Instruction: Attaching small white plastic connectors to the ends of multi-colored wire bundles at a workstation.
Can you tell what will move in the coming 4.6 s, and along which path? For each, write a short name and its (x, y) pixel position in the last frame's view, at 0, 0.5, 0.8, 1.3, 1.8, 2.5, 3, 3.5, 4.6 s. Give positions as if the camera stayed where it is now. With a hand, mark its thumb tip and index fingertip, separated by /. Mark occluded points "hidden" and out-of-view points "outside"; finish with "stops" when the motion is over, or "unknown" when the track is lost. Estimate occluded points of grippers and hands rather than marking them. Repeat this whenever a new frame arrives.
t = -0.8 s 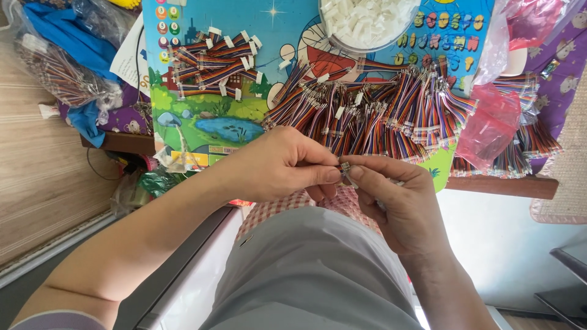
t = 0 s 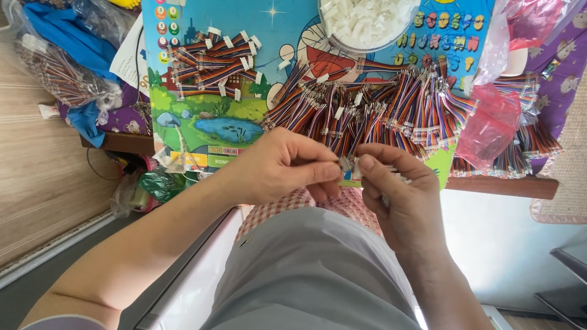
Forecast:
multi-colored ribbon wire: (339, 166) (321, 191) (310, 203) (303, 212) (308, 201) (322, 200) (330, 204) (329, 199) (218, 74)
small white plastic connector: (356, 170) (338, 179) (339, 191) (330, 200) (327, 198) (335, 197) (340, 200) (338, 204) (244, 67)
handful of white plastic connectors: (397, 175) (386, 184) (391, 190) (386, 192) (383, 192) (379, 187) (381, 190) (374, 193) (384, 184)
left hand: (341, 172)/(345, 187) (337, 191)/(332, 206) (337, 191)/(323, 208) (333, 193)/(319, 208) (332, 189)/(321, 203) (333, 179)/(323, 197) (335, 186)/(321, 209) (330, 178)/(297, 184) (237, 71)/(230, 71)
right hand: (361, 161)/(358, 151) (351, 185)/(340, 168) (354, 192)/(345, 172) (351, 195)/(343, 177) (350, 197)/(347, 179) (346, 179)/(347, 169) (346, 181)/(344, 173) (339, 185)/(340, 177) (378, 149)/(360, 154)

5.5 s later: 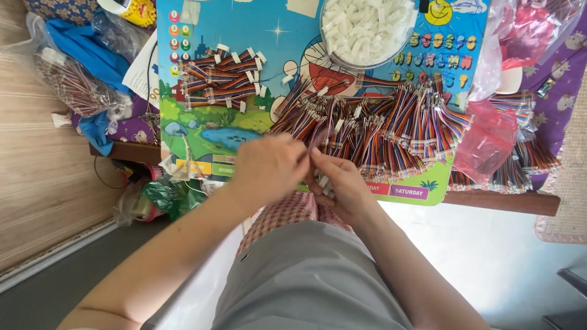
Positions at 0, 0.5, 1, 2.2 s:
handful of white plastic connectors: (325, 184) (351, 187) (395, 181) (375, 194)
multi-colored ribbon wire: (316, 142) (326, 169) (329, 206) (341, 185)
left hand: (306, 161)/(297, 164) (336, 168)/(341, 161) (351, 192)/(345, 205) (342, 187)/(344, 198)
right hand: (315, 154)/(300, 166) (317, 192)/(311, 193) (353, 164)/(347, 160) (357, 180)/(341, 156)

